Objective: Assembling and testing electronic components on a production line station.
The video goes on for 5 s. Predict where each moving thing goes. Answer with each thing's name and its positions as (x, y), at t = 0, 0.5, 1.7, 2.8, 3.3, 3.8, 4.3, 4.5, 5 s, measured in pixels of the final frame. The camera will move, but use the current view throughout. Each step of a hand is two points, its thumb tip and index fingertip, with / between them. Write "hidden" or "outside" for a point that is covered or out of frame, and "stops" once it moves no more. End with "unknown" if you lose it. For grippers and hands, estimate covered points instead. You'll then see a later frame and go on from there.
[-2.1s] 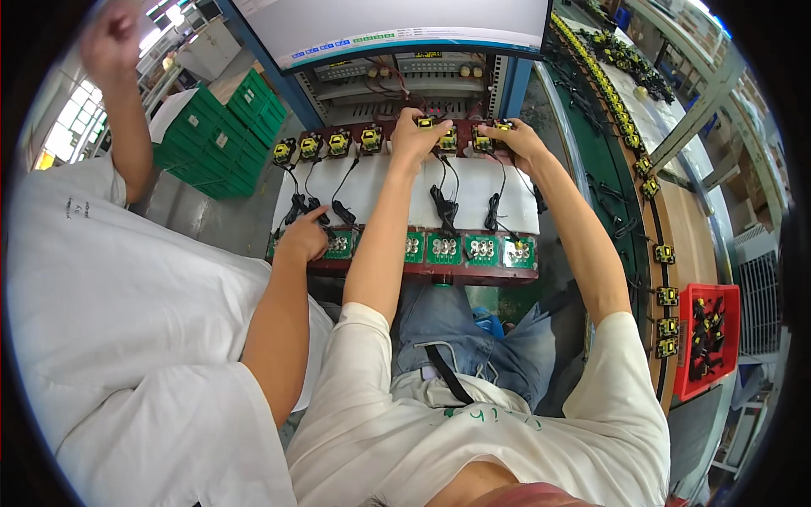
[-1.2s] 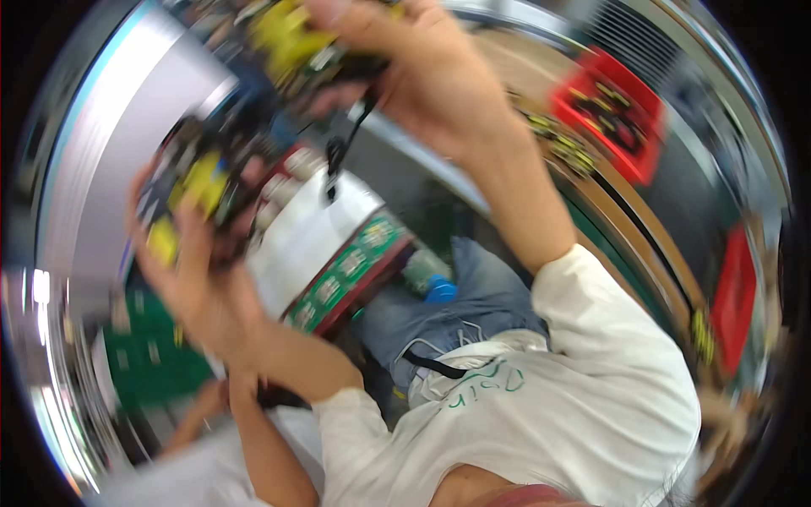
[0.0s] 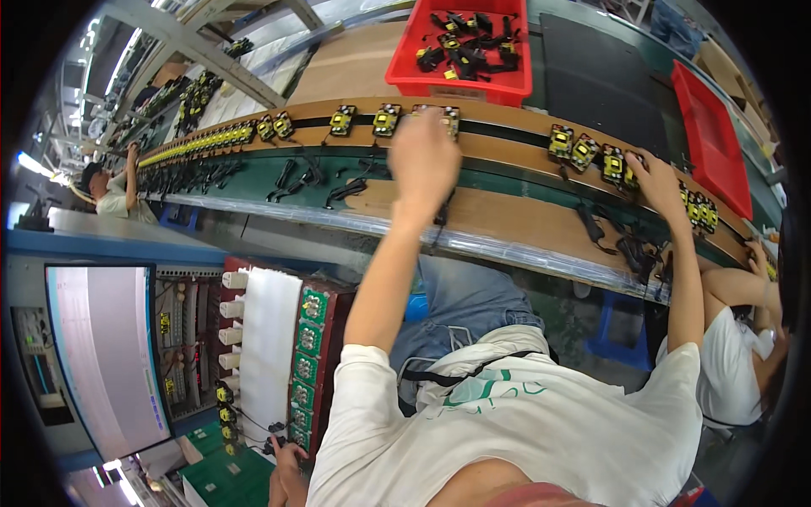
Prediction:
yellow and black circuit board with cable: (341, 120) (389, 119) (413, 125) (314, 385) (238, 395) (223, 345) (221, 362) stops
yellow and black circuit board with cable: (387, 120) (411, 121) (443, 126) (298, 372) (229, 389) (224, 335) (219, 349) (221, 344) (225, 343)
yellow and black circuit board with cable: (423, 114) (423, 114) (464, 126) (216, 303) (223, 310) stops
yellow and black circuit board with cable: (449, 122) (449, 122) (487, 124) (230, 282) (230, 284) (226, 265) (235, 283) stops
left hand: (442, 125)/(440, 118) (388, 118)/(380, 115) (333, 127)/(313, 117) (293, 380)/(285, 363) (227, 390)/(223, 381) (218, 331)/(218, 330) (213, 347)/(214, 343) (215, 343)/(217, 339) (219, 342)/(221, 339)
right hand: (628, 157)/(634, 152) (560, 133)/(561, 119) (470, 124)/(505, 114) (214, 280)/(219, 275) (217, 296)/(226, 285) (210, 267)/(229, 267) (220, 288)/(243, 283) stops

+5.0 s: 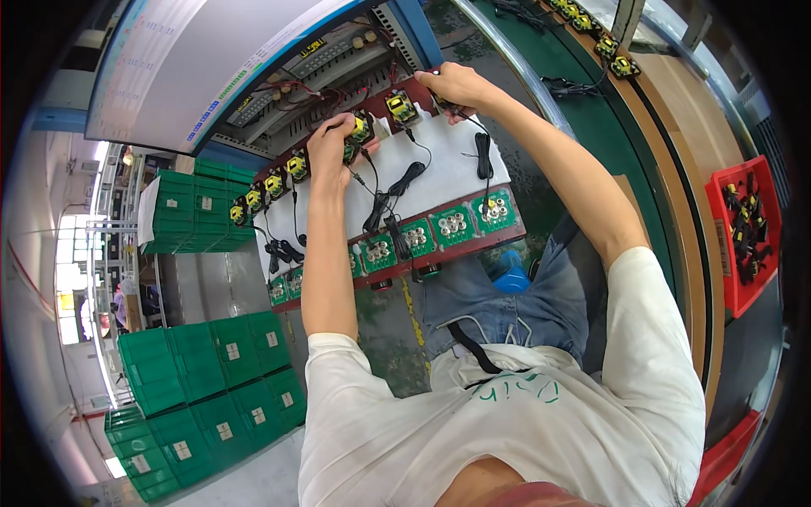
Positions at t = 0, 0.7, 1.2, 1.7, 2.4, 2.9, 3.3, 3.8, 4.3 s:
left hand: (349, 117)/(349, 116) (345, 118)/(346, 131) (396, 178)/(381, 176) (433, 187)/(428, 177) (439, 212)/(429, 187) (451, 214)/(440, 206) (416, 240)/(404, 245) (333, 273)/(332, 267) (373, 243)/(369, 238)
right hand: (420, 78)/(444, 102) (432, 74)/(453, 94) (479, 197)/(505, 197) (496, 173)/(503, 182) (493, 187)/(500, 193) (493, 191)/(500, 196) (502, 189)/(514, 191) (366, 234)/(388, 225) (408, 217)/(419, 222)

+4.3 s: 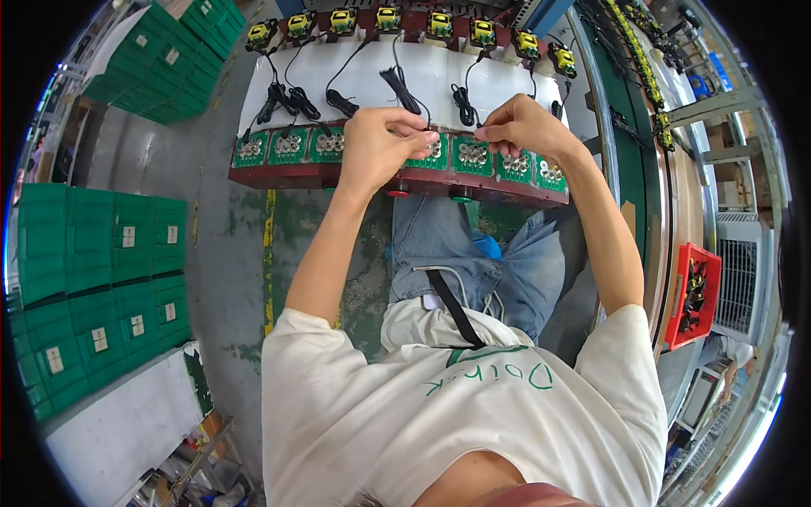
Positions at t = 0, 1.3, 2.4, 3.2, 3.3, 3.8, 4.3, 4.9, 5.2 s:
left hand: (432, 137)/(425, 132) (432, 135)/(426, 132) (363, 238)/(372, 248) (323, 141)/(307, 157) (341, 122)/(319, 140) (319, 93)/(304, 106) (266, 122)/(248, 139) (215, 50)/(202, 84) (291, 18)/(287, 27)
right hand: (480, 134)/(486, 145) (484, 142)/(491, 144) (478, 141)/(486, 139) (384, 199)/(413, 198) (370, 132)/(398, 135) (360, 80)/(372, 84) (287, 130)/(318, 122) (294, 65)/(316, 45) (396, 49)/(383, 16)

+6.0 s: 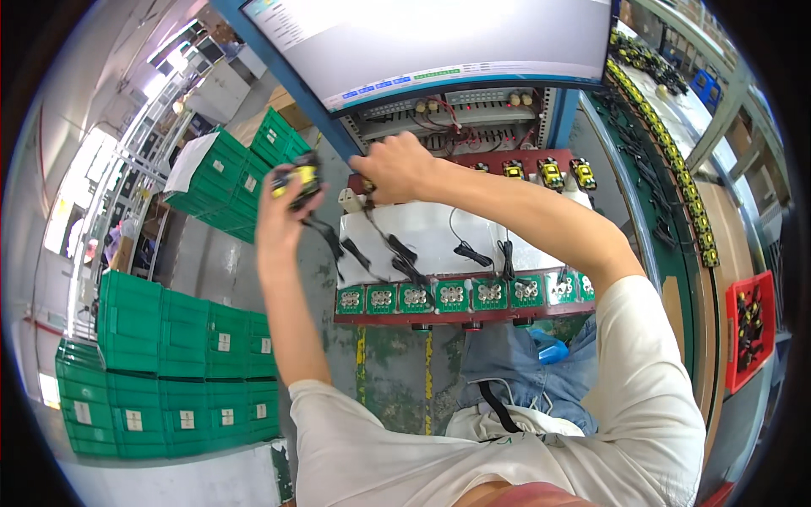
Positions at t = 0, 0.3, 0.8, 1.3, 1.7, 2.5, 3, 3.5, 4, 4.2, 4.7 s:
yellow and black circuit board with cable: (284, 185) (193, 288) (716, 345) (714, 355) (697, 466) (697, 466) (697, 466) hidden hidden hidden hidden
yellow and black circuit board with cable: (305, 181) (225, 296) (719, 370) (708, 375) (694, 479) (694, 479) (694, 479) hidden hidden hidden hidden
yellow and black circuit board with cable: (365, 188) (436, 227) (710, 405) (704, 397) (713, 397) (691, 492) (691, 492) hidden hidden hidden hidden
yellow and black circuit board with cable: (452, 176) (477, 184) (711, 418) (700, 420) (714, 411) (690, 504) (690, 504) hidden hidden hidden hidden
yellow and black circuit board with cable: hidden hidden hidden hidden hidden (707, 303) (717, 362) (622, 339) (317, 350) (302, 323) (330, 200)
yellow and black circuit board with cable: hidden hidden hidden hidden hidden (707, 321) (717, 376) (653, 345) (334, 331) (321, 304) (355, 195)
yellow and black circuit board with cable: hidden hidden hidden hidden hidden (706, 340) (718, 392) (692, 369) (409, 162) (415, 169) (400, 189)
yellow and black circuit board with cable: hidden hidden hidden hidden hidden (713, 360) (720, 405) (698, 347) (438, 155) (444, 160) (438, 154)
left hand: (300, 181)/(291, 167) (201, 311)/(193, 248) (715, 373)/(722, 344) (717, 361)/(714, 338) (722, 325)/(717, 310) (717, 281)/(714, 275) (709, 377)/(718, 352) (652, 356)/(644, 301) (319, 339)/(318, 326) (305, 311)/(306, 301) (345, 184)/(343, 187)
right hand: (386, 195)/(371, 170) (432, 227)/(419, 158) (699, 414)/(725, 388) (689, 420)/(720, 388) (712, 401)/(736, 377) (710, 422)/(716, 418) (713, 394)/(720, 394) (710, 356)/(705, 317) (405, 152)/(410, 157) (407, 160)/(414, 161) (419, 158)/(433, 160)

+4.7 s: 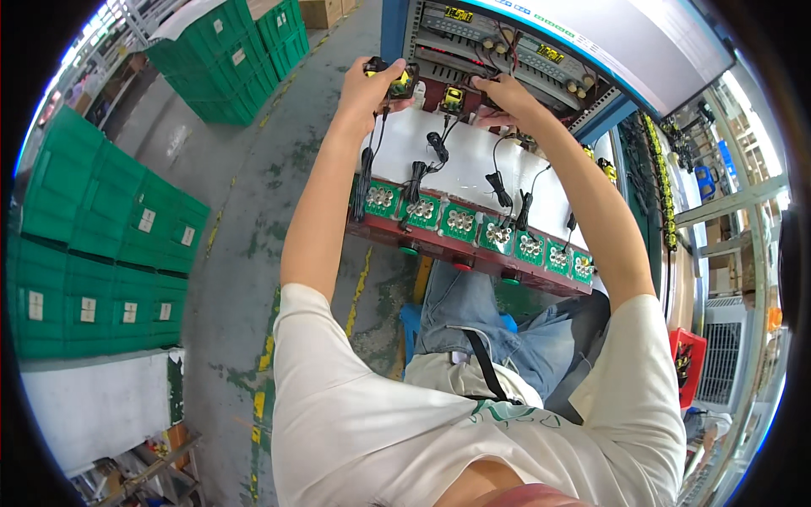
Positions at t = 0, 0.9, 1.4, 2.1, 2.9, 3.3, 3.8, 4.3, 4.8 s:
yellow and black circuit board with cable: (489, 91) (486, 106) (472, 112) (479, 111) (491, 109) stops
left hand: (402, 64)/(389, 68) (387, 56)/(372, 69) (389, 63)/(369, 80) (421, 158)/(400, 147) (423, 172)/(419, 168) (404, 178)/(408, 170) (424, 186)/(416, 184) (430, 195)/(427, 189) (420, 201)/(422, 192)
right hand: (477, 83)/(483, 93) (476, 91)/(491, 115) (470, 106)/(479, 122) (477, 85)/(491, 92) (490, 223)/(476, 226) (497, 228)/(491, 234) (457, 201)/(464, 206) (451, 195)/(460, 209) (436, 204)/(447, 210)

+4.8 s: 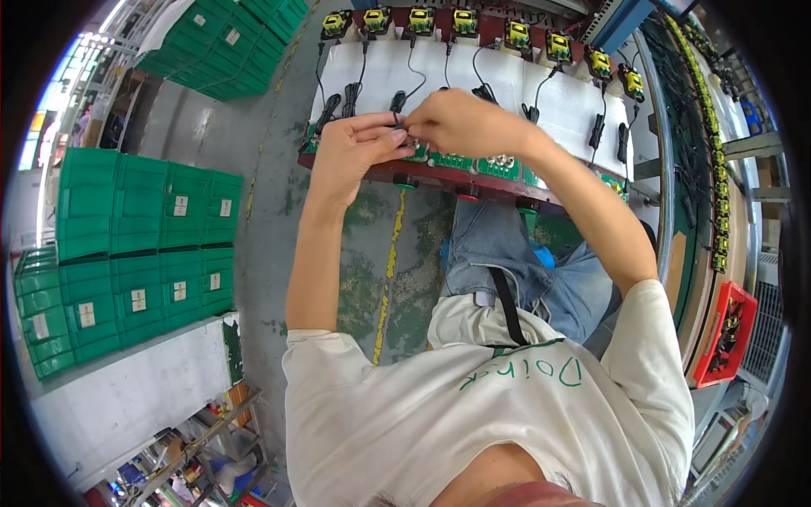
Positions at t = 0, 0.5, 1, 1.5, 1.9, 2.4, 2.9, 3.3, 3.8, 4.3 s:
left hand: (398, 133)/(402, 123) (392, 148)/(393, 137) (402, 119)/(404, 111) (404, 122)/(403, 116) (399, 127)/(396, 122) (315, 144)/(312, 137) (307, 127)/(304, 114) (323, 118)/(321, 113) (324, 123)/(320, 120) (333, 192)/(343, 181)
right hand: (418, 134)/(435, 138) (443, 136)/(451, 130) (453, 118)/(468, 122) (455, 130)/(473, 137) (455, 131)/(470, 131) (374, 119)/(370, 112) (359, 117)/(362, 117) (363, 121)/(375, 120) (365, 128)/(371, 118) (502, 187)/(505, 187)

